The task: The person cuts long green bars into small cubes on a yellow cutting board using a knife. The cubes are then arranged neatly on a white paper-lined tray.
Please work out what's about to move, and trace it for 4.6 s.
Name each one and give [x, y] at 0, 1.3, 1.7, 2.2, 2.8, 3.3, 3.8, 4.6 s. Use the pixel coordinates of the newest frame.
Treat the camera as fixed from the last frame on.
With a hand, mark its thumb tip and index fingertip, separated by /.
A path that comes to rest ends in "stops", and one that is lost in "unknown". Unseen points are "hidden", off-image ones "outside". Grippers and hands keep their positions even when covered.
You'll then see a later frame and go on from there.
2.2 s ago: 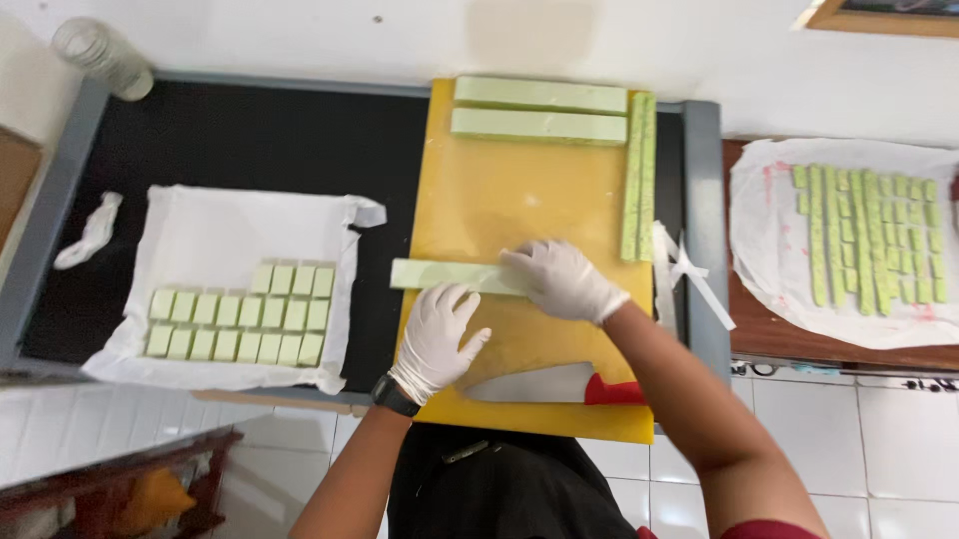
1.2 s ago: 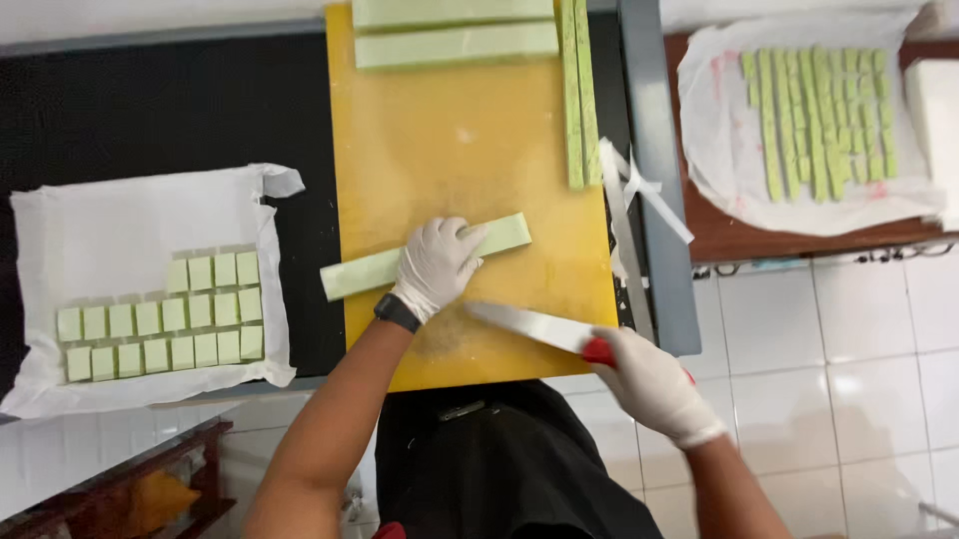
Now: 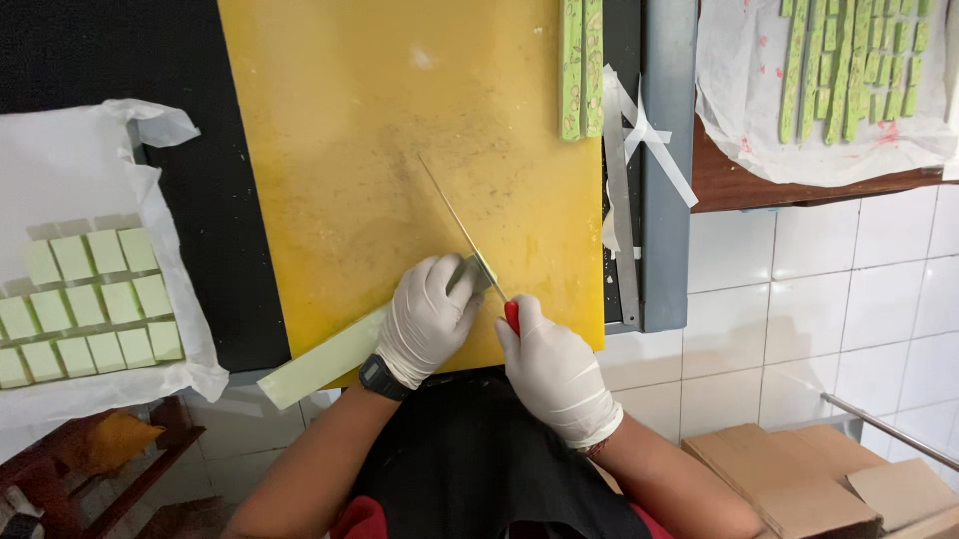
red-handled chef's knife: [479, 259] [516, 325] [524, 346] [524, 340] [480, 258] [483, 265] [514, 312] [495, 272]
long pale green bar: [378, 332] [376, 329] [374, 327] [371, 325] [375, 324] [369, 328] [368, 328] [363, 312]
left hand: [482, 297]/[474, 270] [471, 273]/[470, 267] [477, 269]/[474, 260] [471, 285]/[469, 271] [478, 283]/[471, 280] [477, 286]/[474, 272] [468, 279]/[469, 266] [462, 278]/[463, 248]
right hand: [502, 327]/[519, 318] [532, 384]/[554, 396] [544, 397]/[565, 401] [539, 400]/[561, 397] [501, 335]/[524, 339] [514, 337]/[527, 337] [539, 383]/[555, 385] [511, 299]/[531, 309]

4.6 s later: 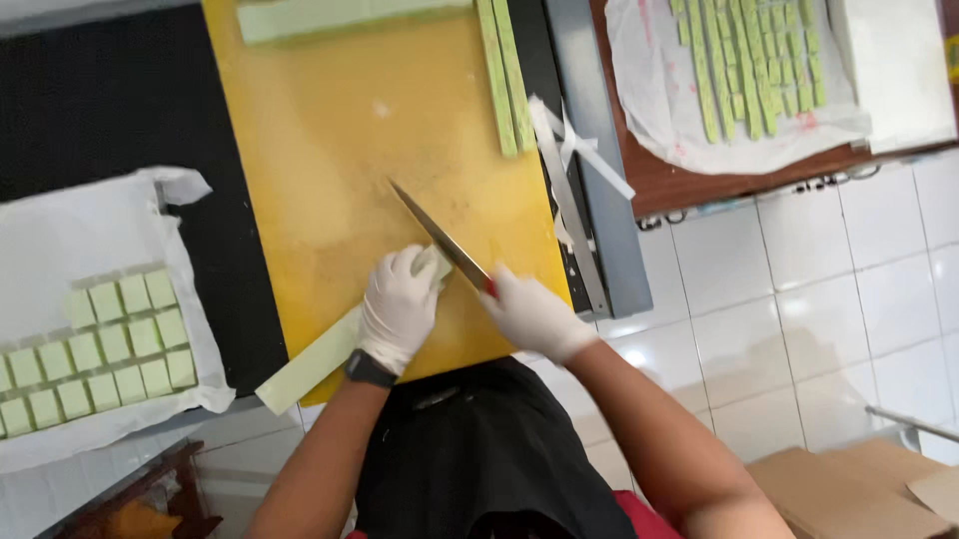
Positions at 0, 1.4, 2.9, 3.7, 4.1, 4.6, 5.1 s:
red-handled chef's knife: [457, 256] [566, 332] [913, 163] [827, 77] [802, 74] stops
thin green end slice: hidden [477, 261] [711, 66] [687, 55] [687, 57] stops
left hand: [436, 273]/[432, 246] [461, 279]/[493, 238] [707, 78]/[706, 82] [683, 74]/[688, 63] [686, 71]/[689, 65] [684, 75]/[689, 63] [765, 73]/[740, 32]
right hand: [474, 277]/[496, 287] [561, 386]/[575, 361] [927, 220]/[927, 201] [858, 123]/[859, 87] [827, 117]/[828, 80] [817, 113]/[818, 81] [819, 111]/[822, 83]

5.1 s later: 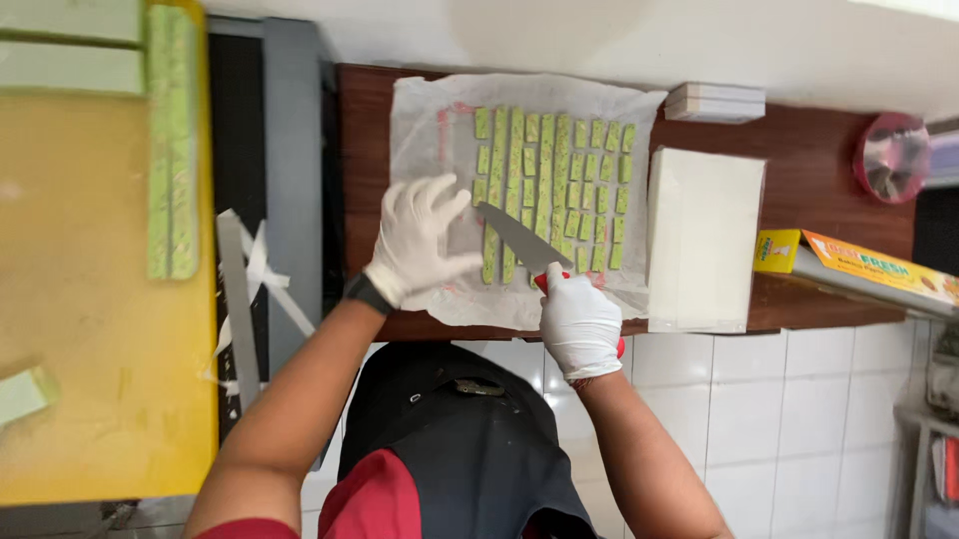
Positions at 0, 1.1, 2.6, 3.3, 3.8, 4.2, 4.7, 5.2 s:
red-handled chef's knife: [536, 255] [337, 496] [77, 405] [165, 406] [146, 413] [175, 393] [163, 397] [39, 382]
long pale green bar: [21, 397] [21, 397] outside outside outside outside outside outside
left hand: [484, 253]/[464, 205] outside/[95, 528] outside outside [11, 429]/outside outside [27, 431]/[6, 401] outside
right hand: [547, 302]/[555, 274] outside/[346, 523] [59, 466]/[101, 466] [145, 464]/[174, 477] [124, 480]/[149, 480] [154, 460]/[183, 456] [134, 470]/[164, 471] [33, 456]/[56, 451]

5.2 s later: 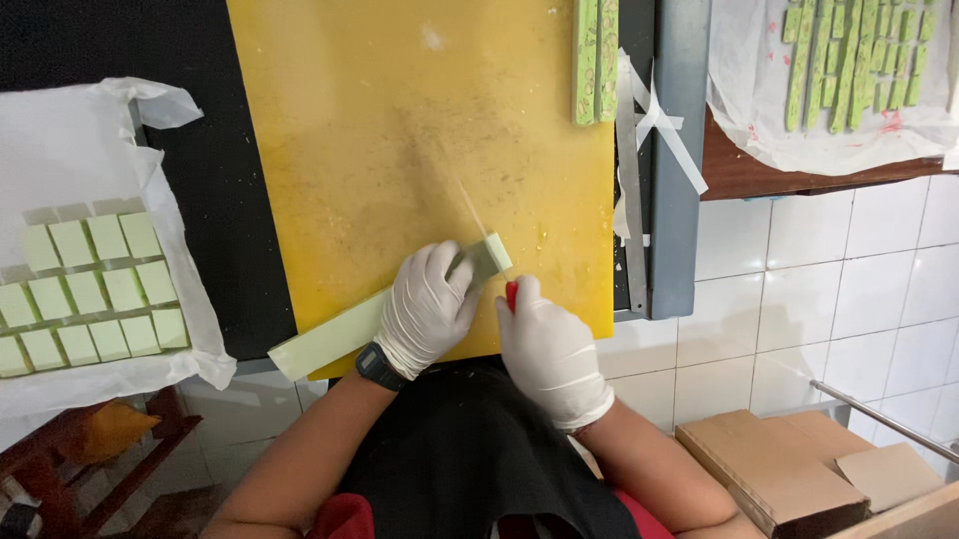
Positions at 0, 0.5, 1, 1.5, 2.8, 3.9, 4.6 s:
red-handled chef's knife: [485, 240] [470, 246] [472, 243] [472, 242] [564, 409] [456, 257] [456, 256]
left hand: [481, 287]/[468, 267] [477, 274]/[472, 268] [476, 271]/[472, 263] [472, 273]/[474, 265] [473, 273]/[467, 261] [463, 277]/[458, 271] [458, 271]/[454, 269]
right hand: [499, 306]/[522, 299] [489, 312]/[507, 320] [493, 305]/[507, 323] [491, 306]/[509, 317] [580, 457]/[605, 471] [482, 316]/[492, 338] [481, 317]/[494, 336]

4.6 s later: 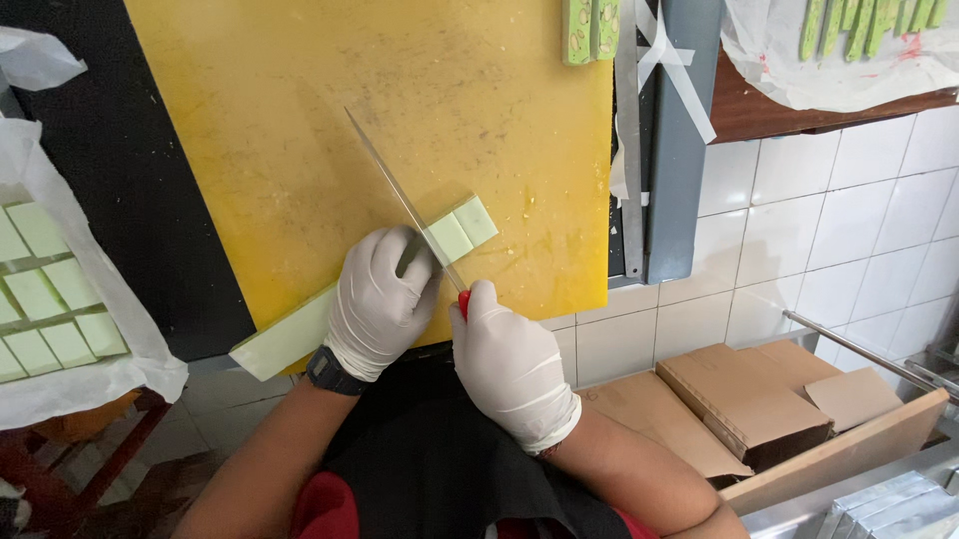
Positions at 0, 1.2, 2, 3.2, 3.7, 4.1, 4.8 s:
red-handled chef's knife: [429, 238] [432, 234] [565, 346] [557, 248] [557, 248] [549, 204] [571, 191]
long pale green bar: [366, 287] [351, 374] [321, 495] [321, 495] [321, 495] [321, 495] [341, 353]
left hand: [433, 252]/[428, 252] [442, 271]/[425, 252] [479, 351]/[384, 236] [453, 272]/[457, 214] [432, 279]/[427, 227] [452, 353]/[340, 253] [429, 280]/[401, 272]
right hand: [463, 301]/[478, 323] [461, 294]/[482, 305] [565, 395]/[576, 403] [410, 331]/[422, 263] [417, 335]/[436, 347] [528, 303]/[583, 285] [574, 292]/[601, 262]

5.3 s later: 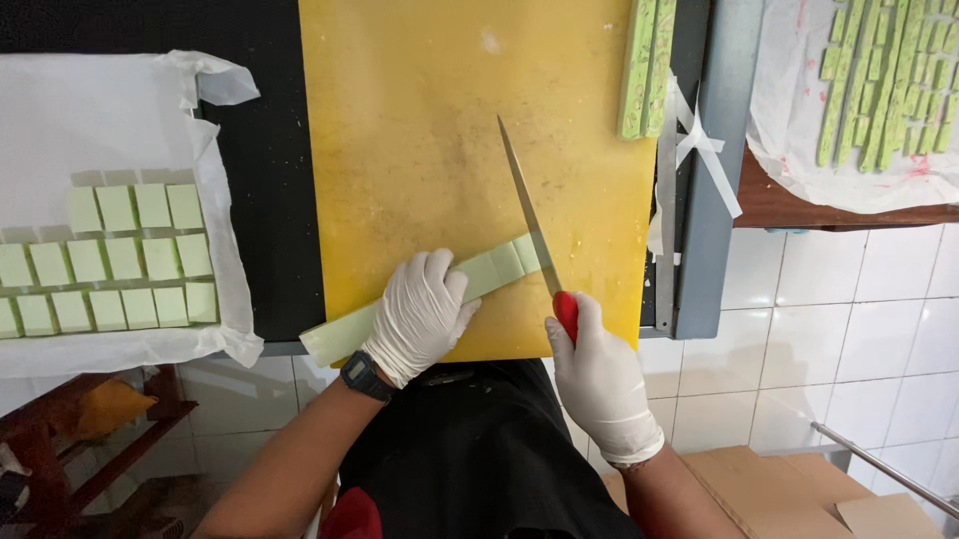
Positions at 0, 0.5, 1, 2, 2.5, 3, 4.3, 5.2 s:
red-handled chef's knife: [541, 247] [496, 262] [465, 265] [478, 297] [544, 401] [526, 293] [454, 280] [526, 325]
long pale green bar: [423, 298] [418, 289] [433, 271] [433, 275] [428, 295] [425, 282] [439, 259] [432, 262]
left hand: [475, 298]/[448, 298] [478, 296]/[451, 292] [465, 297]/[450, 294] [466, 289]/[450, 287] [473, 313]/[434, 300] [471, 296]/[447, 290] [452, 299]/[436, 283] [462, 315]/[441, 270]
right hand: [549, 325]/[569, 304] [513, 336]/[529, 316] [488, 345]/[504, 337] [497, 364]/[520, 379] [556, 466]/[573, 474] [532, 370]/[548, 357] [473, 354]/[493, 365] [536, 402]/[548, 398]

